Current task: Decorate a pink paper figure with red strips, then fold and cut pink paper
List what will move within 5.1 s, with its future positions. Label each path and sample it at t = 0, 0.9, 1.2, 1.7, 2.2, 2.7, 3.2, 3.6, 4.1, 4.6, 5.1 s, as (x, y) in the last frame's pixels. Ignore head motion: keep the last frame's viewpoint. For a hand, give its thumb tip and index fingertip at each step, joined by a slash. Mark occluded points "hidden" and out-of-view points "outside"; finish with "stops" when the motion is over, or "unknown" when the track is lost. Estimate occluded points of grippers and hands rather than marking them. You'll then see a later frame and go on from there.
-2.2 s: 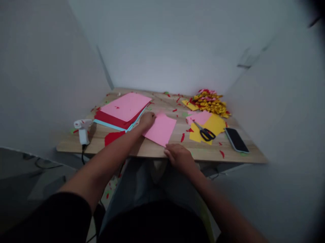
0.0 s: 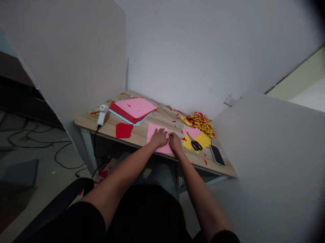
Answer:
folded pink paper sheet: (160, 140) (161, 141) (160, 141) (160, 142) (162, 141) (177, 167) (180, 170) (181, 170) (183, 174) (184, 176) (184, 176)
left hand: (168, 140)/(168, 133) (166, 136)/(164, 130) (163, 137)/(162, 130) (159, 133)/(163, 125) (166, 124)/(163, 126) (185, 145)/(179, 152) (184, 145)/(176, 158) (187, 147)/(186, 158) (189, 150)/(193, 156) (190, 151)/(187, 163) (189, 151)/(181, 165)
right hand: (166, 138)/(168, 135) (164, 135)/(166, 131) (164, 135)/(166, 130) (161, 132)/(163, 127) (175, 131)/(175, 132) (193, 149)/(193, 141) (193, 150)/(192, 142) (199, 149)/(196, 153) (197, 149)/(196, 154) (197, 149)/(195, 153) (197, 150)/(193, 150)

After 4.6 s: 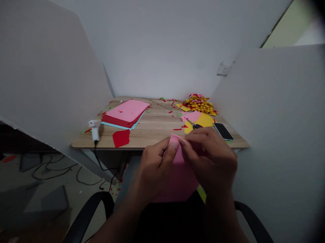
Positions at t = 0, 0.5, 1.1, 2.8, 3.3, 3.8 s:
folded pink paper sheet: (176, 171) (177, 171) (178, 170) (160, 138) stops
left hand: (177, 142)/(180, 154) (176, 142)/(174, 159) (178, 145)/(173, 162) (155, 126)/(152, 124) stops
right hand: (184, 138)/(182, 143) (184, 139)/(180, 140) (183, 141)/(184, 148) (159, 134)/(163, 128) (169, 134)/(171, 128) (174, 149)/(173, 143)

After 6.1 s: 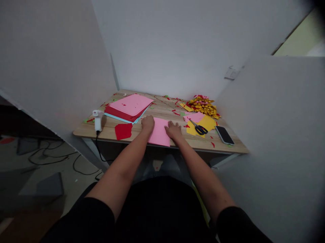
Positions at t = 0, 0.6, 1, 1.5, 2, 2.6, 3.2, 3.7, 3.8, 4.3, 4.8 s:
folded pink paper sheet: (159, 132) (159, 132) (160, 132) (180, 126) (179, 144) (176, 146) (166, 136) stops
left hand: (154, 122)/(151, 119) (155, 121)/(151, 119) (159, 116)/(156, 115) (173, 117)/(170, 122) (166, 122)/(165, 128) (159, 116)/(159, 128) (170, 134)/(170, 127) (171, 130)/(170, 124) stops
right hand: (165, 129)/(167, 123) (167, 139)/(168, 134) (171, 149)/(172, 139) (189, 131)/(187, 130) (193, 137)/(190, 142) (191, 134)/(186, 140) (173, 125)/(174, 122) (168, 125)/(169, 121) (169, 126)/(170, 122) (176, 140)/(177, 138) (169, 125)/(170, 121)

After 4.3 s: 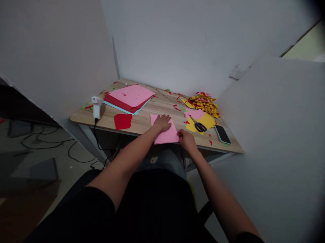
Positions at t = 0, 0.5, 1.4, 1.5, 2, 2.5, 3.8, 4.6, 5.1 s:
right hand: (176, 135)/(177, 133) (169, 119)/(171, 116) (168, 120)/(170, 116) (168, 120)/(170, 117) (170, 123)/(171, 120) (171, 126)/(173, 122) (185, 142)/(181, 140) (168, 118)/(170, 115) (169, 120)/(171, 117)

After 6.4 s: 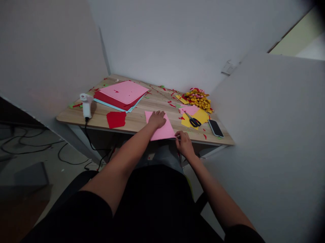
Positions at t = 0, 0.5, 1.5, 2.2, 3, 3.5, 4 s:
right hand: (178, 138)/(175, 136) (179, 132)/(177, 131) (166, 121)/(168, 117) (179, 137)/(173, 133) (163, 116)/(164, 113) (165, 118)/(166, 115) (171, 129)/(171, 127)

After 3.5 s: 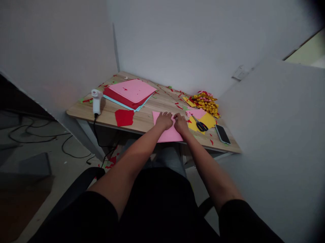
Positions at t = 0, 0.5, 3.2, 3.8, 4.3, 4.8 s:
right hand: (172, 119)/(174, 116) (177, 131)/(178, 129) (177, 130)/(177, 128) (168, 143)/(165, 137) (173, 127)/(173, 129) (192, 141)/(191, 142)

